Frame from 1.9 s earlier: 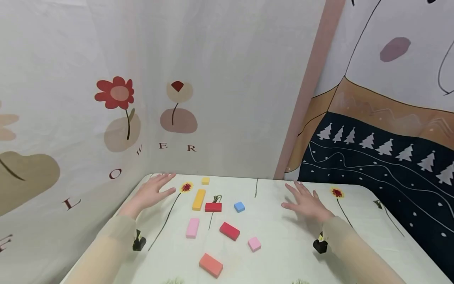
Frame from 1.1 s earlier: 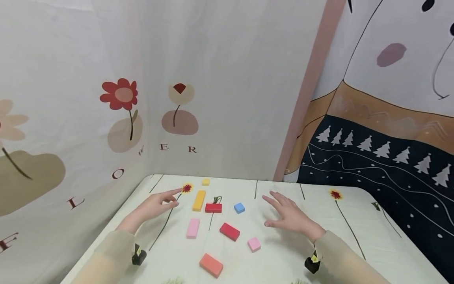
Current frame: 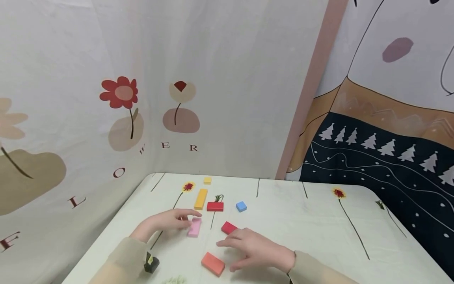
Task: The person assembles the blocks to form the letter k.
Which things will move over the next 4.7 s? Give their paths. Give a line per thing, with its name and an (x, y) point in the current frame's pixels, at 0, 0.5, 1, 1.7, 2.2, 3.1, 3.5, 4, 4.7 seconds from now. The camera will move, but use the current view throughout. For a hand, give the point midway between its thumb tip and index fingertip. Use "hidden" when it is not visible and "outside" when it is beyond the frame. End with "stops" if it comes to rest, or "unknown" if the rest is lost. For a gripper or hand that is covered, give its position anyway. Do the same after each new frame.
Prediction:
orange rectangular block: (213, 264) (213, 264) (212, 264) (208, 264) (201, 258) (192, 247) stops
right hand: (217, 258) (208, 271) (205, 275) (200, 276) (191, 269) (181, 256) (181, 255) stops

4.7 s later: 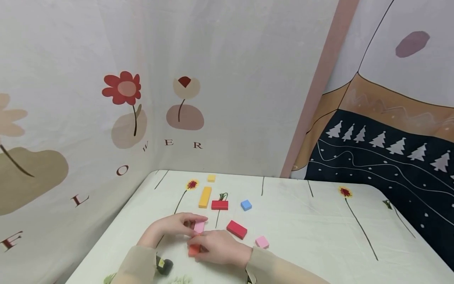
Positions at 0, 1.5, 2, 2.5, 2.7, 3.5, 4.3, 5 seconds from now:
right hand: (184, 253) (200, 222) (204, 200) (204, 193) (203, 192) (199, 196) (200, 198) (203, 197)

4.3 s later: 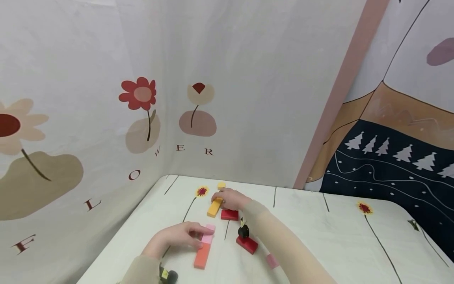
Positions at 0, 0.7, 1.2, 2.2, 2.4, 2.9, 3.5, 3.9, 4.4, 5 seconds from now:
long yellow block: (215, 207) (217, 206) (218, 207) (216, 208) (216, 209) (216, 210) (215, 213) (214, 214) stops

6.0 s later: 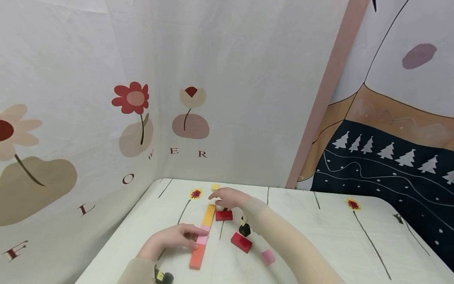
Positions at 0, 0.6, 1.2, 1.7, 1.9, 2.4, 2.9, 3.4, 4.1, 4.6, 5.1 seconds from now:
small yellow square block: (215, 186) (215, 186) (215, 186) (215, 188) (216, 189) (218, 192) (218, 193) (215, 199) (214, 202) stops
right hand: (205, 204) (211, 197) (210, 191) (209, 191) (209, 191) (211, 194) (211, 196) (207, 201) (206, 204) stops

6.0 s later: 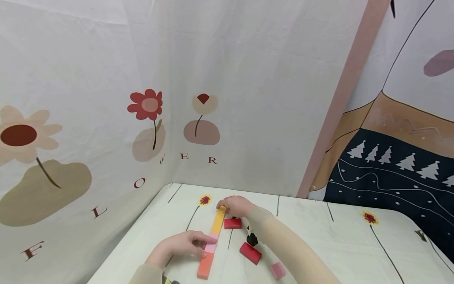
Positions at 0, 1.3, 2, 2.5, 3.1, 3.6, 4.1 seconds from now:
red rectangular block: (250, 253) (250, 253) (250, 253) (250, 253) (250, 250) (251, 250) (252, 244)
right hand: (215, 212) (228, 218) (239, 240) (240, 248) (241, 252) (241, 252) (242, 245)

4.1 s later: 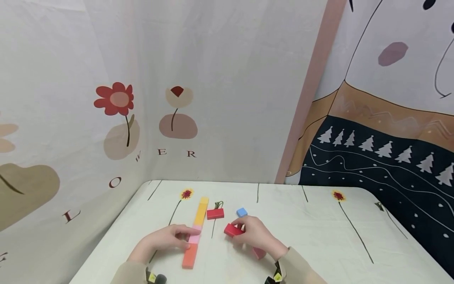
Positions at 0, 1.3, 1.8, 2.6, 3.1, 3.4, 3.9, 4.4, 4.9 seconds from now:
red rectangular block: (234, 232) (227, 234) (224, 237) (220, 240) (218, 241) (216, 243) (212, 245) stops
right hand: (224, 234) (217, 236) (214, 240) (210, 242) (208, 244) (206, 246) (203, 248) stops

